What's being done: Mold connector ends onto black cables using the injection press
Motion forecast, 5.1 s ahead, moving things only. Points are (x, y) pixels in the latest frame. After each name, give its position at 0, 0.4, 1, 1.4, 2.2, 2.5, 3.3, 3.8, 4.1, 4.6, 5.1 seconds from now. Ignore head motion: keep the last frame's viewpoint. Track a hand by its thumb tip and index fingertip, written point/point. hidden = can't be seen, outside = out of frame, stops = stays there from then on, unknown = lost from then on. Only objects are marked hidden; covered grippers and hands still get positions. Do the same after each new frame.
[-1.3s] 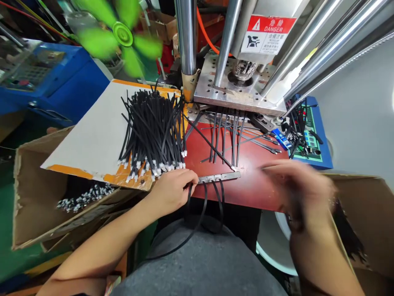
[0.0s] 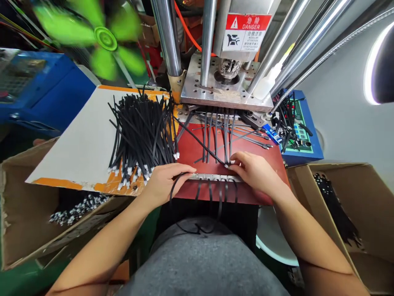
slotted metal fixture bar: (214, 178) (219, 179) (218, 178) (218, 178) (218, 178) (218, 178) (218, 178) (218, 178) (223, 178) (220, 99) (221, 100)
slotted metal fixture bar: hidden hidden hidden (222, 103) (257, 154) (257, 158) (244, 154) (258, 156) stops
black cable with white connector: (171, 200) (180, 205) (192, 197) (192, 197) (192, 197) (192, 197) (192, 197) (192, 197) (195, 199) (201, 133) (202, 134)
black cable with white connector: (236, 193) (238, 194) (244, 195) (244, 195) (244, 195) (244, 195) (244, 195) (244, 195) (248, 194) (232, 139) (231, 139)
bunch of black cables: (217, 138) (217, 138) (217, 140) (217, 141) (243, 163) (241, 167) (242, 152) (229, 124) (231, 127) stops
bunch of black cables: (212, 196) (214, 198) (219, 197) (219, 197) (219, 197) (219, 197) (219, 197) (219, 197) (223, 196) (217, 134) (218, 134)
right hand: (233, 167)/(232, 164) (243, 182)/(237, 180) unknown

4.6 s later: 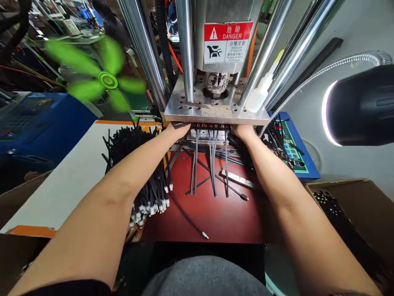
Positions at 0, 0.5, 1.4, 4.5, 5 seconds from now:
slotted metal fixture bar: (247, 183) (247, 183) (247, 183) (247, 183) (259, 186)
black cable with white connector: (187, 215) (187, 215) (187, 215) hidden (236, 225)
right hand: (231, 121)/(227, 114) (226, 124)/(222, 120) (272, 284)/(262, 275) unknown

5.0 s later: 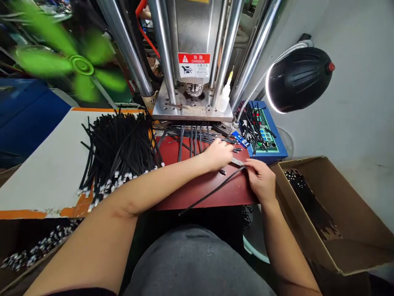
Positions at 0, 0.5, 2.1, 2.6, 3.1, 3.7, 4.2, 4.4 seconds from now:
slotted metal fixture bar: (234, 161) (202, 194) (189, 195) (196, 194) (204, 192) (197, 192) stops
black cable with white connector: (213, 192) (263, 237) (198, 208) (198, 208) hidden hidden hidden hidden
black cable with white connector: hidden hidden hidden (169, 217) (186, 222) (175, 218) (162, 214) (165, 216)
black cable with white connector: hidden hidden hidden (193, 161) (232, 208) (224, 206) (220, 205) (220, 202)
left hand: (232, 158)/(228, 160) (179, 191)/(184, 182) unknown
right hand: (252, 167)/(245, 165) (273, 200)/(274, 192) (163, 164)/(171, 164) (218, 168)/(217, 171) (230, 195)/(220, 192) (216, 194)/(206, 193) (218, 192)/(210, 193) (222, 188)/(213, 184)

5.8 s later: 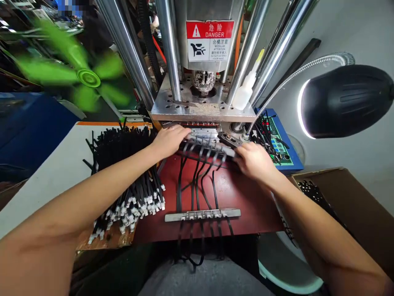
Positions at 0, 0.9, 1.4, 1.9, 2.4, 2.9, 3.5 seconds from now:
slotted metal fixture bar: (206, 146) (232, 186) (233, 182) (229, 183) (237, 183) stops
slotted metal fixture bar: (203, 215) (203, 215) (203, 215) (203, 215) (203, 125) stops
bunch of black cables: (199, 177) (224, 203) (226, 191) (222, 157) stops
left hand: (185, 138)/(193, 133) (213, 183)/(215, 181) (230, 193)/(223, 207) (182, 199)/(187, 189) (182, 126)/(186, 121) unknown
right hand: (236, 158)/(238, 157) (318, 220)/(317, 220) (247, 183)/(238, 173) (234, 195)/(232, 179) (225, 123)/(221, 119) (208, 129)/(210, 123) (219, 161)/(212, 154)

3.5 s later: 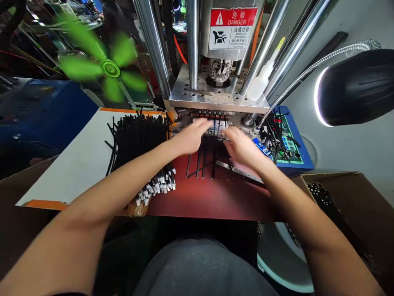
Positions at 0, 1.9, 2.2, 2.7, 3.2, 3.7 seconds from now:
slotted metal fixture bar: (245, 173) (245, 173) (245, 173) (245, 173) (244, 174) (225, 196)
left hand: (198, 141)/(211, 131) (173, 214)/(166, 214) (172, 213)/(168, 209) unknown
right hand: (227, 149)/(221, 142) (286, 232)/(290, 234) (286, 233)/(291, 233) (283, 223)/(289, 225) (285, 225)/(285, 230) (246, 199)/(244, 193)

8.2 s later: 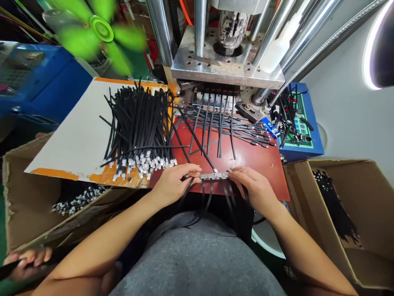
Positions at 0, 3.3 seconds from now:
few black cables with white connectors: (237, 201) (227, 191)
few black cables with white connectors: (188, 197) (196, 189)
right hand: (238, 179)/(228, 177) (240, 108)/(238, 113)

